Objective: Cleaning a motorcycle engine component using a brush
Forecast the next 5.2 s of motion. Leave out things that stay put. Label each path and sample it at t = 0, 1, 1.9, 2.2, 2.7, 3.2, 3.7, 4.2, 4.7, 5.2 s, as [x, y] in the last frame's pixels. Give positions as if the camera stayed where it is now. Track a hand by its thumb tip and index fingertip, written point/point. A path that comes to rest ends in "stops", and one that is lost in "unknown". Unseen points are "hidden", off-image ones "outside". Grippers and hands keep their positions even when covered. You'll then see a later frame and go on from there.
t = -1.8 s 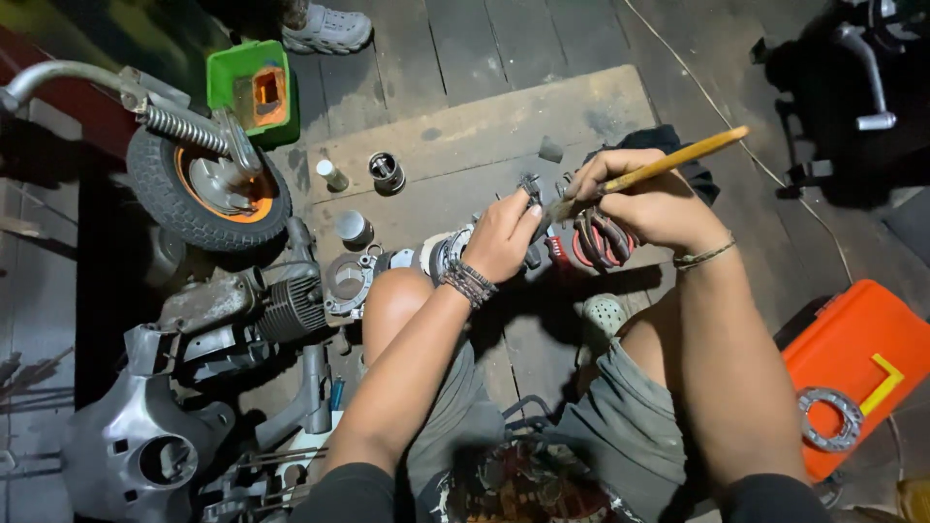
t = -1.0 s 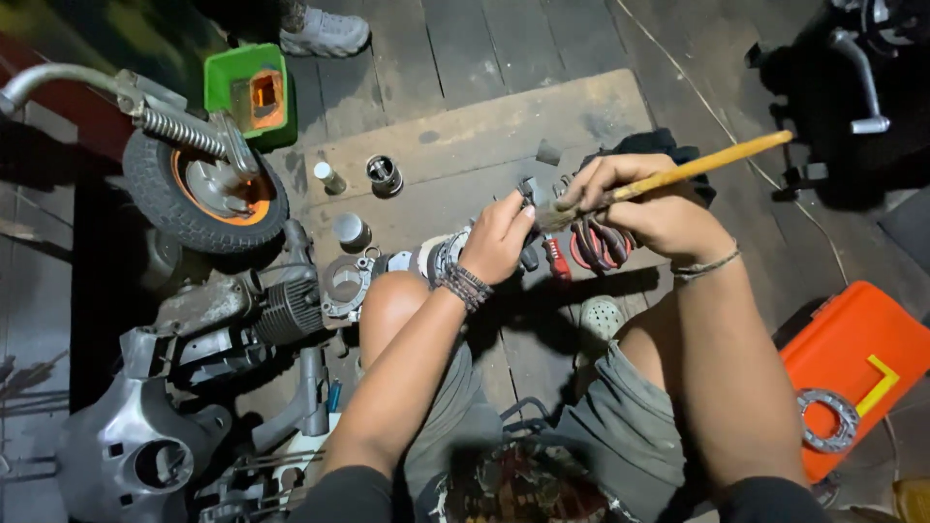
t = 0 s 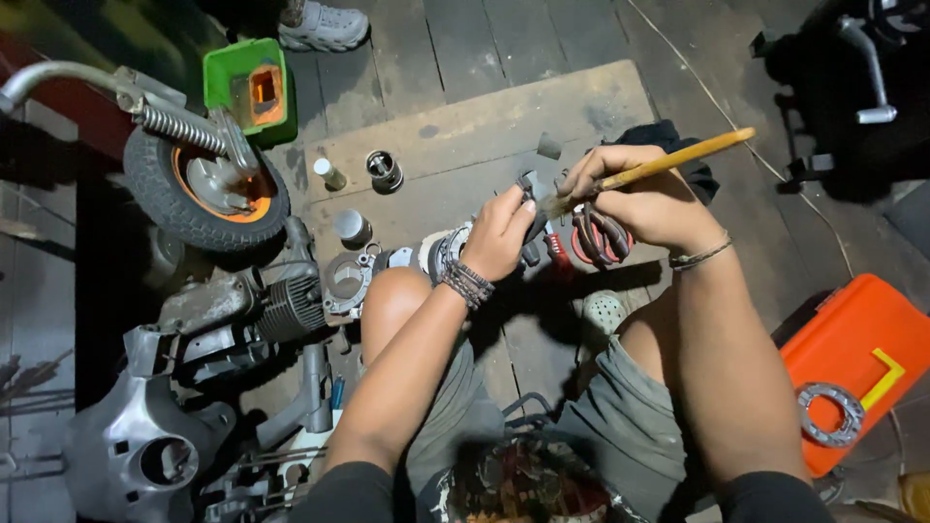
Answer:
paintbrush with long yellow handle: [650, 169] [662, 166] [639, 174] [636, 171] [641, 179] [609, 186] [619, 188] [582, 205] [604, 195] [560, 218]
curved dark gray metal brake shoe: [533, 205] [533, 204] [528, 204] [525, 205] [509, 205] [512, 206] [509, 205] [503, 207] [501, 199] [474, 194]
left hand: [523, 206]/[532, 210] [519, 204]/[535, 198] [512, 205]/[528, 192] [516, 191]/[533, 181] [498, 169]/[517, 164] [503, 177]/[520, 176] [503, 164]/[521, 168] [485, 174]/[500, 181] [481, 166]/[507, 170] [449, 165]/[471, 179]
right hand: [596, 200]/[581, 200] [600, 195]/[583, 193] [588, 193]/[575, 196] [584, 188]/[570, 189] [572, 192]/[560, 193] [570, 193]/[554, 192] [561, 199]/[549, 198] [543, 209]/[529, 208] [548, 202]/[533, 205] [526, 215]/[522, 212]

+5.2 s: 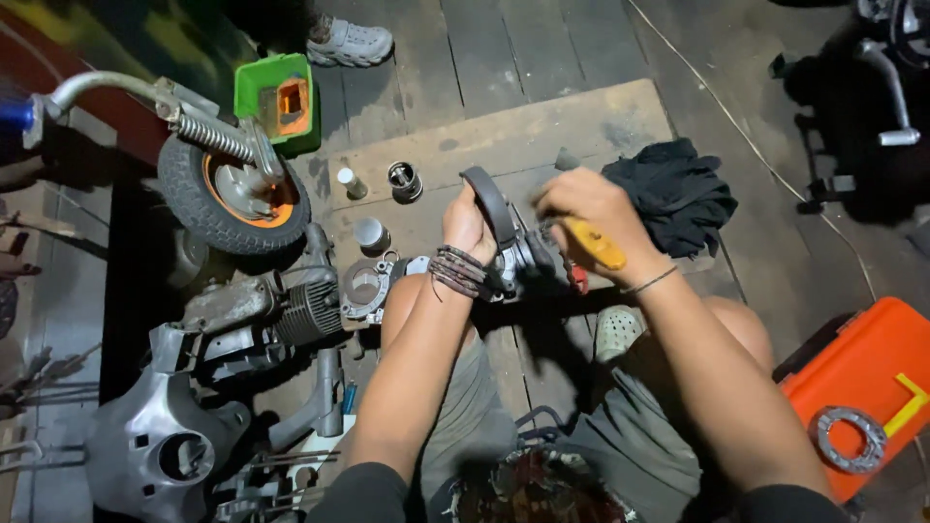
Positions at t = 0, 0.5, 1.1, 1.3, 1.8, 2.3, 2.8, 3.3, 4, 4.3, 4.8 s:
paintbrush with long yellow handle: [578, 230] [584, 239] [590, 227] [585, 218] [642, 197] [677, 170] [674, 173] [696, 165] [673, 171] [680, 172] [690, 181]
curved dark gray metal brake shoe: [493, 205] [487, 195] [492, 199] [503, 200] [536, 200] [553, 206] [554, 209] [565, 215] [555, 212] [557, 210] [576, 225]
left hand: [469, 177]/[490, 190] [459, 172]/[483, 178] [465, 176]/[487, 180] [476, 171]/[495, 172] [527, 183]/[538, 172] [540, 204]/[553, 191] [546, 208]/[560, 189] [553, 219]/[563, 202] [548, 208]/[564, 194] [540, 212]/[553, 194] [573, 233]/[561, 232]
right hand: [545, 226]/[542, 222] [541, 237]/[525, 246] [541, 229]/[534, 234] [550, 218]/[542, 220] [576, 214]/[567, 211] [615, 181]/[610, 171] [599, 196]/[597, 187] [618, 181]/[616, 168] [602, 203]/[601, 190] [608, 201]/[608, 191] [616, 177]/[619, 164]

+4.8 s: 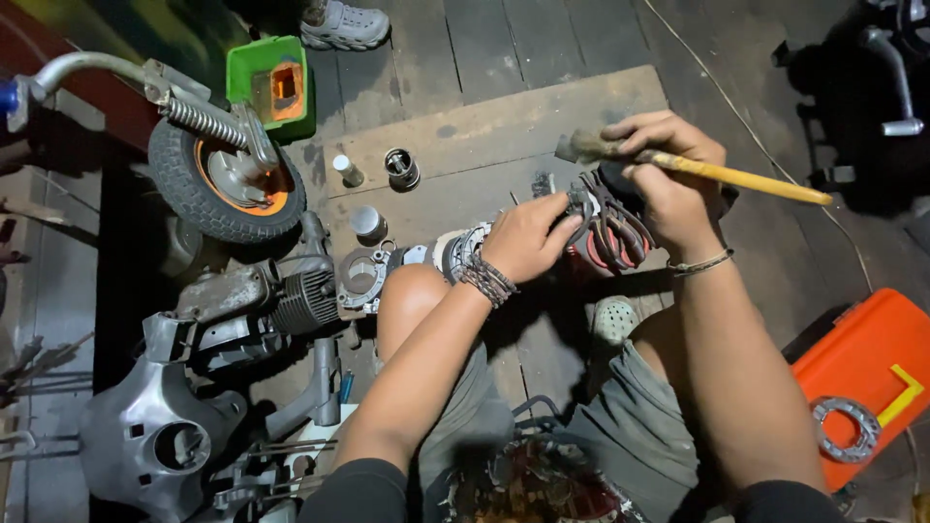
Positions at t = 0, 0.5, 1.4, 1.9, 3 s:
paintbrush with long yellow handle: [697, 170] [697, 159] [675, 160] [655, 174] [606, 193]
curved dark gray metal brake shoe: [578, 215] [561, 214] [540, 195] [521, 204] [477, 171]
left hand: [575, 223]/[563, 222] [566, 215]/[556, 199] [532, 177]/[529, 158] [513, 181]/[508, 158] [445, 161]/[448, 166]
right hand: [621, 166]/[624, 152] [620, 181]/[616, 174] [606, 176]/[600, 163] [590, 182]/[582, 174] [550, 208]/[540, 206]

